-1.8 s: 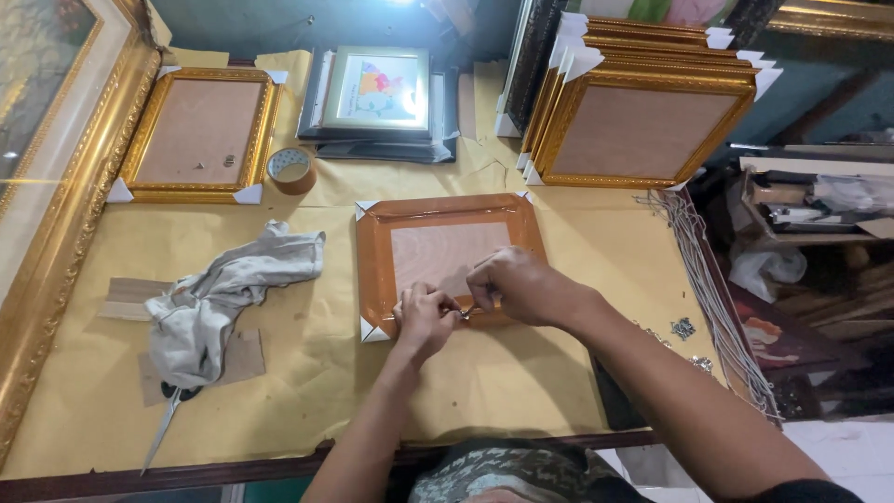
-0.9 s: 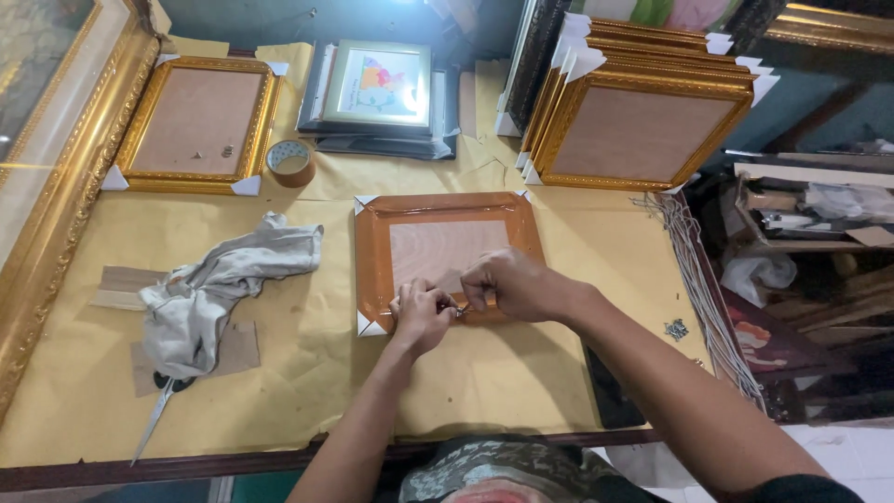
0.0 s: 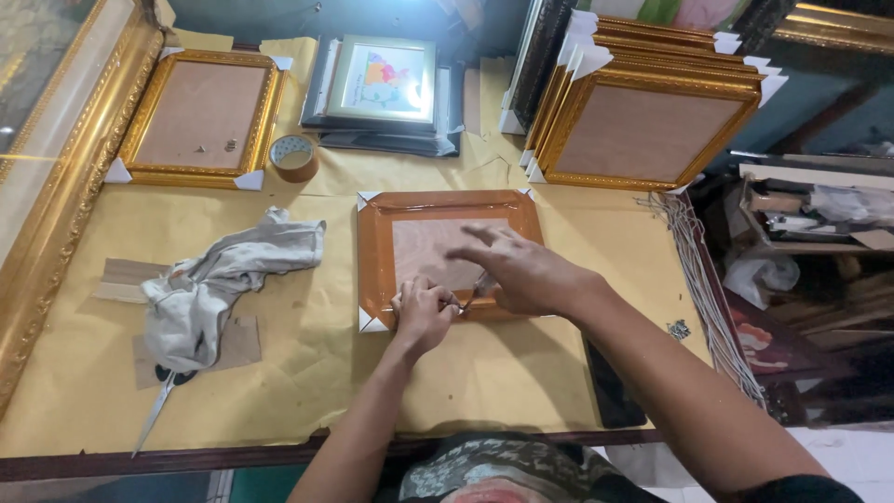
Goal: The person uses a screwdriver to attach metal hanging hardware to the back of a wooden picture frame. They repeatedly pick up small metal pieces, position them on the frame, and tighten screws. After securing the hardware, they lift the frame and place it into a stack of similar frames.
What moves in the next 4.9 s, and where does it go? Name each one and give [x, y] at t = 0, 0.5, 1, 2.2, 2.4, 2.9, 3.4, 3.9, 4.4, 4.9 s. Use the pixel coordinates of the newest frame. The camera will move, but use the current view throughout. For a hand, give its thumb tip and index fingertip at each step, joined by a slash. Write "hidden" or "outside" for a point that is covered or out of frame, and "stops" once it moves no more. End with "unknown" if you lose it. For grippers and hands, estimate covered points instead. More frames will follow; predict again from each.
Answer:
red-collared screwdriver: [481, 286] [480, 288] [518, 319] [491, 337] [491, 337] [491, 337] [491, 337] [488, 337] [416, 286] [251, 149]
small metal hanger: [460, 309] [459, 311] [453, 290] [446, 288] [493, 289] [678, 328] [620, 308] hidden hidden hidden
left hand: [455, 309]/[453, 307] [453, 310]/[453, 307] [450, 298]/[448, 293] [440, 295]/[438, 290] [483, 290]/[481, 287] [677, 328]/[681, 327] [619, 312]/[623, 308] [480, 291]/[467, 300] [284, 301]/[282, 311] [188, 153]/[183, 148]
right hand: [501, 291]/[455, 257] [488, 288]/[479, 271] [546, 327]/[564, 314] [496, 291]/[496, 285] [606, 305]/[606, 295] [711, 334]/[712, 323] [713, 319]/[713, 308] [510, 343]/[507, 328] [411, 296]/[410, 305] [240, 162]/[251, 163]

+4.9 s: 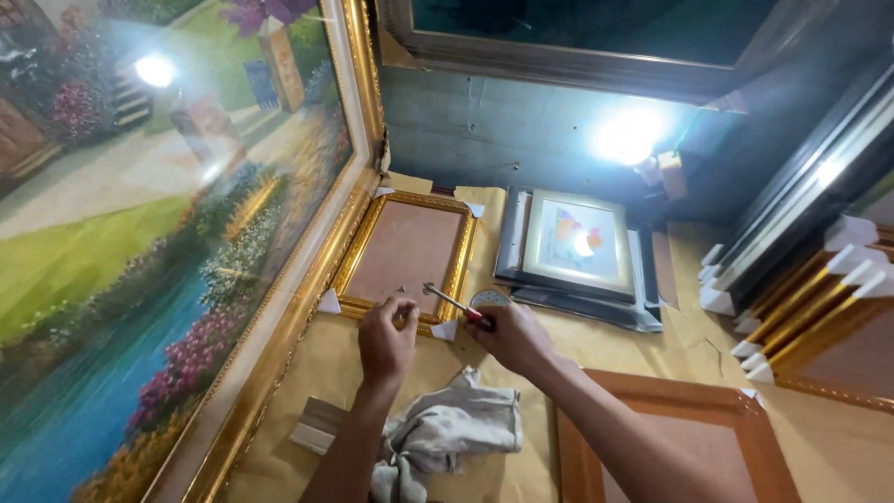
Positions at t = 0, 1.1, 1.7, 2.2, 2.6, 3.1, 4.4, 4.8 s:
red-collared screwdriver: [469, 313] [520, 308] outside outside outside outside outside outside
gold picture frame with brown taped back: [677, 454] [677, 454] [677, 454] [677, 454] [677, 454] [677, 468] outside outside
left hand: [414, 311]/[413, 306] [427, 290]/[426, 287] outside outside outside/[715, 496] [581, 493]/[558, 457] [830, 320]/[813, 336] [785, 426]/[749, 403]
right hand: [468, 332]/[474, 332] [502, 332]/[509, 317] outside outside outside outside outside outside

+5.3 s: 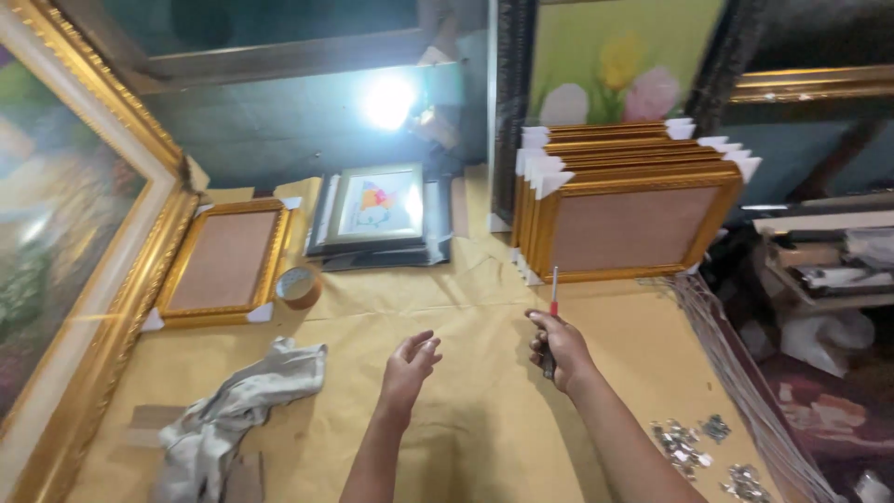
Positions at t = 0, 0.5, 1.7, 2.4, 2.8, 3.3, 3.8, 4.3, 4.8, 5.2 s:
red-collared screwdriver: [552, 319] [305, 311] [325, 271] [585, 380] [582, 362] [490, 393] [489, 414] [482, 418] [480, 418] [474, 418]
gold picture frame with brown taped back: [223, 261] [223, 261] [196, 249] [456, 385] [461, 370] [449, 367] stops
small metal hanger: hidden hidden hidden [459, 455] [459, 455] [458, 432] [455, 431] stops
left hand: [433, 342]/[434, 333] [189, 342]/[201, 337] [65, 244]/[51, 269] [371, 340]/[349, 338] [397, 347]/[360, 318] [478, 441]/[460, 422] [464, 446]/[455, 422] stops
right hand: [532, 313]/[529, 312] [281, 324]/[281, 312] [298, 253]/[307, 225] [560, 393]/[558, 366] [555, 367]/[557, 355] [509, 423]/[511, 394] [496, 429]/[492, 407] [487, 433]/[488, 415] [482, 429]/[485, 408] [475, 423]/[482, 406]

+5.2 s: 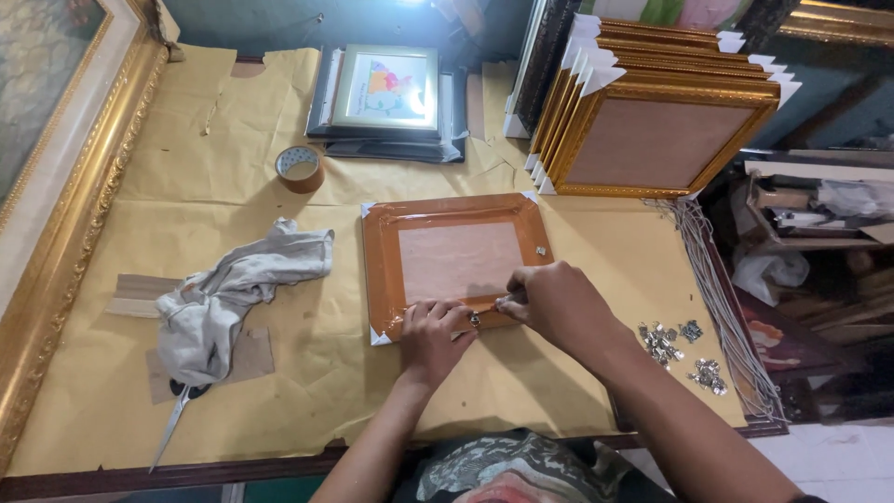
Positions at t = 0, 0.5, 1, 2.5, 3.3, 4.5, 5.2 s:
red-collared screwdriver: [506, 302] [493, 303] [492, 301] [482, 298] [487, 297] stops
left hand: [473, 333]/[469, 314] [472, 335]/[468, 314] [473, 336]/[468, 314] [472, 323]/[463, 312] [461, 317]/[460, 312] stops
right hand: [509, 306]/[513, 293] [494, 281]/[516, 287] [489, 280]/[516, 283] [479, 277]/[490, 265] [489, 289]/[497, 277] [503, 318]/[447, 258] [512, 294]/[463, 287]

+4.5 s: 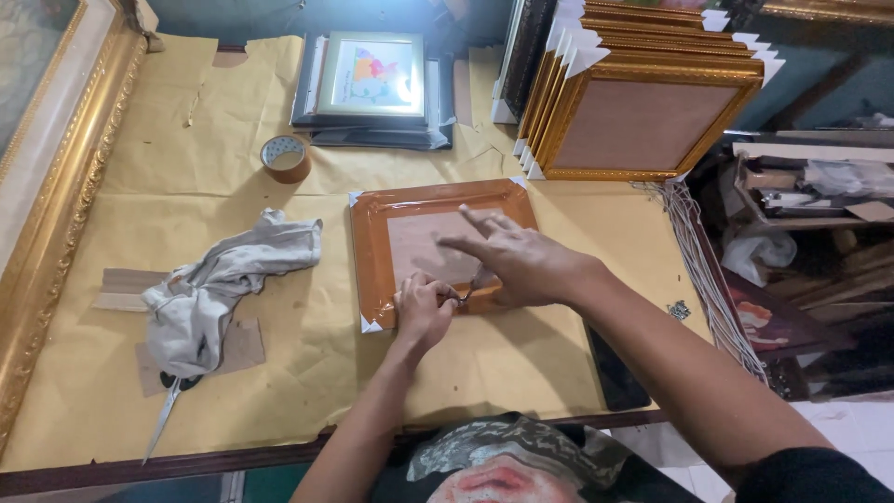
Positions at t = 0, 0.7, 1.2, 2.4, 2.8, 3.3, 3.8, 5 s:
right hand: [496, 302]/[439, 245] [504, 278]/[456, 272] [489, 280]/[480, 257] [486, 276]/[490, 253] [488, 290]/[485, 301] [472, 268]/[475, 253] [439, 289]/[458, 217] [482, 303]/[482, 306]

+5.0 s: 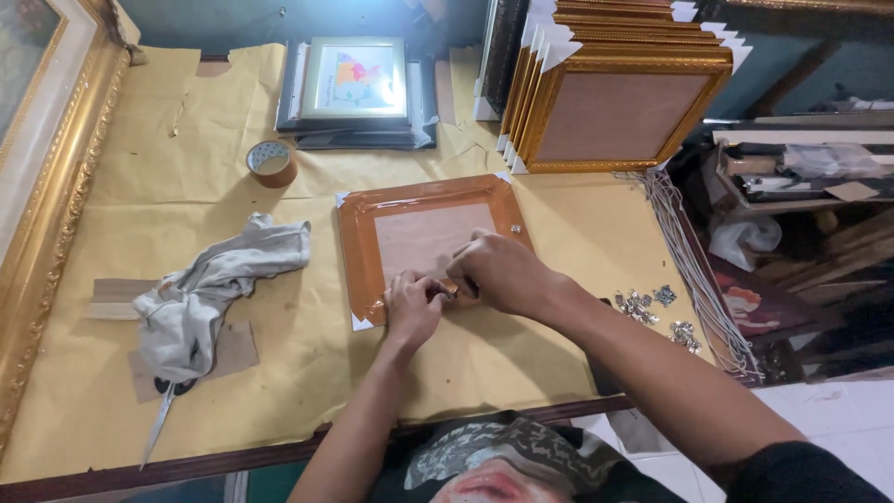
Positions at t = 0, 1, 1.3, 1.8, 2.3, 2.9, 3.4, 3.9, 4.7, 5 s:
red-collared screwdriver: [468, 284] [569, 268] [581, 255] [584, 289] stops
small metal hanger: [451, 296] [538, 286] [581, 289] [646, 293] [703, 296] [704, 289] [701, 294] [657, 288] hidden hidden
left hand: [445, 296]/[445, 294] [550, 279]/[551, 277] [620, 284]/[626, 282] [707, 302]/[704, 308] [715, 295]/[712, 292] [722, 289]/[714, 287] [718, 291]/[713, 294] [665, 285]/[662, 279] [655, 307]/[660, 295] [659, 299]/[656, 298]
right hand: [468, 294]/[468, 296] [579, 270]/[542, 269] [616, 269]/[603, 269] [693, 308]/[681, 298] [705, 298]/[698, 296] [711, 289]/[707, 289] [719, 287]/[713, 281] [694, 297]/[693, 292] [681, 312]/[677, 309] [684, 314]/[683, 307]

